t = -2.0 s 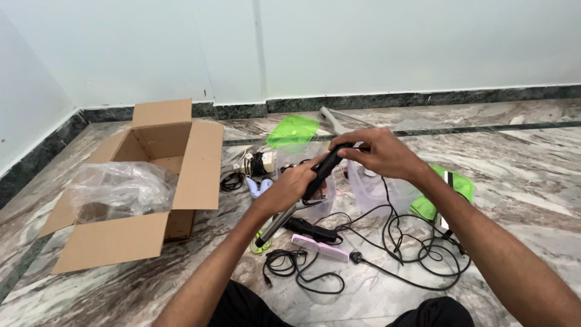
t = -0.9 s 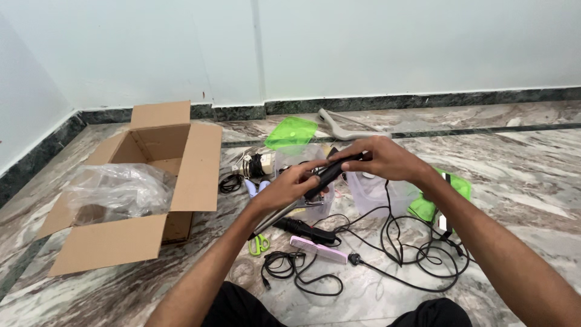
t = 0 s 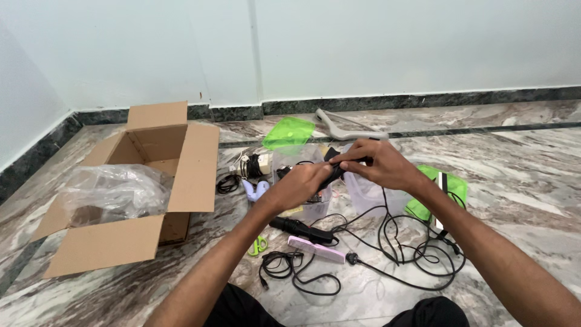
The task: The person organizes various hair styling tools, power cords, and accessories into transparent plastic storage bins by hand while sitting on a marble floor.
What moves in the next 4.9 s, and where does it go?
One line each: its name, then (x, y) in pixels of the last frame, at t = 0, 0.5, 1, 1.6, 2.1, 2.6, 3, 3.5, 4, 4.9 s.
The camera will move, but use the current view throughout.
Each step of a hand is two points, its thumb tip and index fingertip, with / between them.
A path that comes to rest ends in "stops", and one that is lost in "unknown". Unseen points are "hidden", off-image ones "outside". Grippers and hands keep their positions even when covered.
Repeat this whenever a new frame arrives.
black and silver curling iron with cord: (307, 189) (303, 189) (306, 190) (279, 167) (298, 188) (273, 183) (268, 174) (280, 180) (282, 182) (288, 178)
left hand: (329, 167)/(331, 169) (326, 186)/(317, 174) (331, 191)/(320, 180) (299, 158)/(286, 148) (321, 192)/(306, 181) (292, 183)/(283, 171) (282, 166)/(274, 148) (302, 172)/(289, 165) (300, 182)/(288, 173) (309, 172)/(303, 153)
right hand: (340, 167)/(332, 160) (338, 172)/(330, 164) (363, 114)/(359, 114) (341, 193)/(335, 192) (311, 123)/(314, 122) (315, 167)/(321, 177) (321, 201)/(318, 204) (312, 165)/(310, 164) (317, 165)/(314, 169) (327, 157)/(325, 154)

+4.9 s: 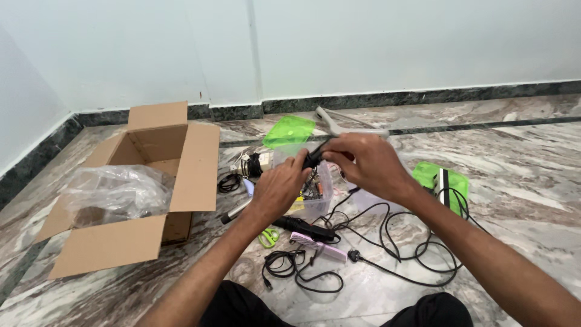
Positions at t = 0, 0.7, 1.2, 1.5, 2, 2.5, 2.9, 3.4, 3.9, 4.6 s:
black and silver curling iron with cord: (288, 176) (292, 191) (271, 169) (236, 135) (168, 115) (248, 142) (281, 153) (290, 171) (301, 182) (290, 172)
left hand: (309, 171)/(303, 151) (324, 195)/(306, 175) (291, 160)/(278, 146) (243, 113)/(241, 114) (161, 88)/(170, 94) (269, 120)/(269, 122) (306, 141)/(295, 128) (327, 165)/(306, 155) (335, 183)/(313, 167) (319, 164)/(305, 147)
right hand: (327, 156)/(325, 152) (324, 167)/(330, 177) (330, 195)/(321, 180) (363, 201)/(362, 204) (432, 199)/(432, 196) (374, 173)/(386, 143) (327, 150)/(319, 160) (336, 142)/(337, 141) (334, 150)/(335, 155) (332, 171)/(333, 170)

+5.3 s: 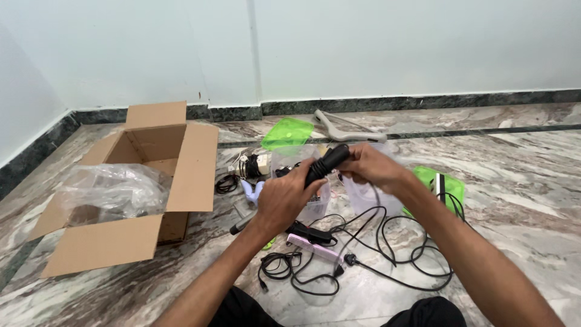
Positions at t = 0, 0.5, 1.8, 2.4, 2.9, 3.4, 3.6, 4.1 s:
black and silver curling iron with cord: (296, 184) (289, 178) (295, 178) (305, 192) (304, 190) (305, 184) (309, 188) (314, 199)
left hand: (324, 182)/(310, 158) (314, 173)/(305, 147) (317, 169)/(308, 148) (337, 192)/(329, 162) (334, 184)/(331, 156) (338, 178)/(329, 149) (340, 177)/(330, 153) (323, 156)/(330, 159)
right hand: (335, 163)/(336, 173) (332, 163)/(325, 160) (341, 178)/(333, 180) (334, 158)/(335, 155) (344, 168)/(347, 171) (342, 168)/(340, 171) (341, 167)/(339, 169) (339, 168)/(336, 168)

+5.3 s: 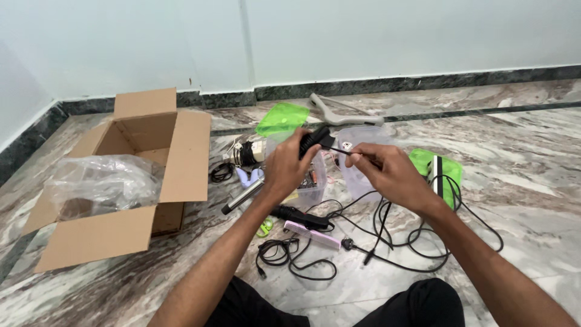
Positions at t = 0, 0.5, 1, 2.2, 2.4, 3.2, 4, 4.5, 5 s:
black and silver curling iron with cord: (287, 165) (303, 175) (295, 174) (295, 181) (293, 170) (298, 179) (300, 186) (309, 186) (324, 189)
left hand: (319, 145)/(308, 134) (350, 170)/(335, 154) (332, 157)/(324, 141) (334, 172)/(326, 152) (322, 157)/(316, 143) (337, 170)/(328, 150) (292, 137)/(308, 145) (296, 141)/(293, 146) (305, 144)/(303, 152)
right hand: (351, 159)/(349, 165) (332, 118)/(332, 117) (344, 162)/(344, 175) (337, 156)/(330, 158) (334, 156)/(331, 166) (330, 143)/(334, 150) (329, 182)/(317, 180) (342, 185)/(339, 169) (332, 184)/(335, 174)

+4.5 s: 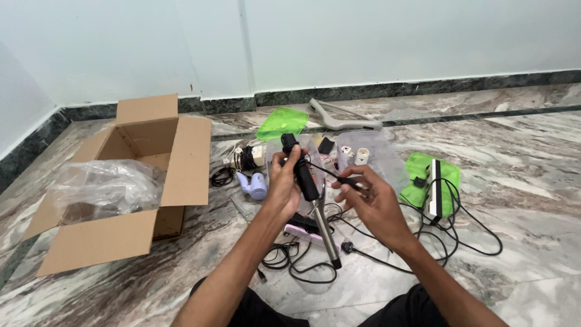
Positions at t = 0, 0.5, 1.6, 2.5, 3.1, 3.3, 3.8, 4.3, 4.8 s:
black and silver curling iron with cord: (310, 191) (325, 194) (336, 190) (336, 187) (339, 186) (340, 186) (343, 190) (344, 198) (342, 196)
left hand: (296, 147)/(293, 152) (305, 150)/(303, 158) (310, 150)/(308, 155) (315, 150)/(310, 154) (321, 154)/(313, 157) (320, 153)/(311, 158) (326, 158)/(314, 160) (332, 161)/(320, 160) (343, 178)/(341, 151)
right hand: (342, 190)/(339, 175) (332, 189)/(335, 179) (341, 175)/(341, 175) (324, 198)/(334, 173) (335, 186)/(337, 165) (336, 183)/(336, 162) (335, 187)/(339, 168) (342, 179)/(339, 169) (347, 177)/(345, 170)

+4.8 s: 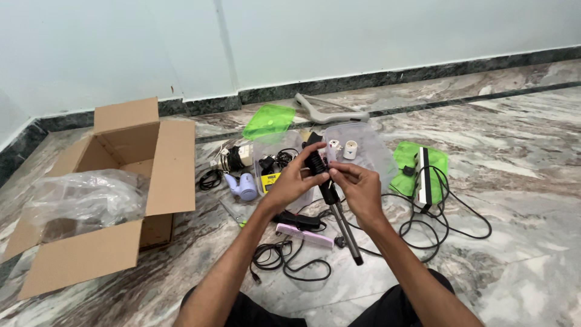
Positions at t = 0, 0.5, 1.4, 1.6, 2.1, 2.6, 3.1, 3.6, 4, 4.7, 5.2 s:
black and silver curling iron with cord: (329, 192) (326, 191) (328, 196) (330, 202) (331, 204) (327, 187) (312, 184) (304, 181) (304, 180) (306, 183) (326, 174)
left hand: (328, 174)/(324, 145) (315, 167)/(315, 151) (322, 177)/(323, 166) (323, 180)/(323, 169) (325, 180)/(324, 174) (311, 165)/(304, 146) (289, 153)/(274, 142) (286, 143)/(292, 143) (288, 141)/(292, 139) (261, 169)/(268, 169) (260, 216)/(255, 211)
right hand: (332, 172)/(330, 164) (327, 181)/(326, 166) (333, 184)/(331, 167) (332, 184)/(328, 170) (333, 180)/(332, 173) (314, 181)/(323, 168) (333, 194)/(335, 183) (324, 203)/(325, 198) (341, 185)/(318, 190) (326, 195)/(319, 196) (338, 181)/(332, 188)

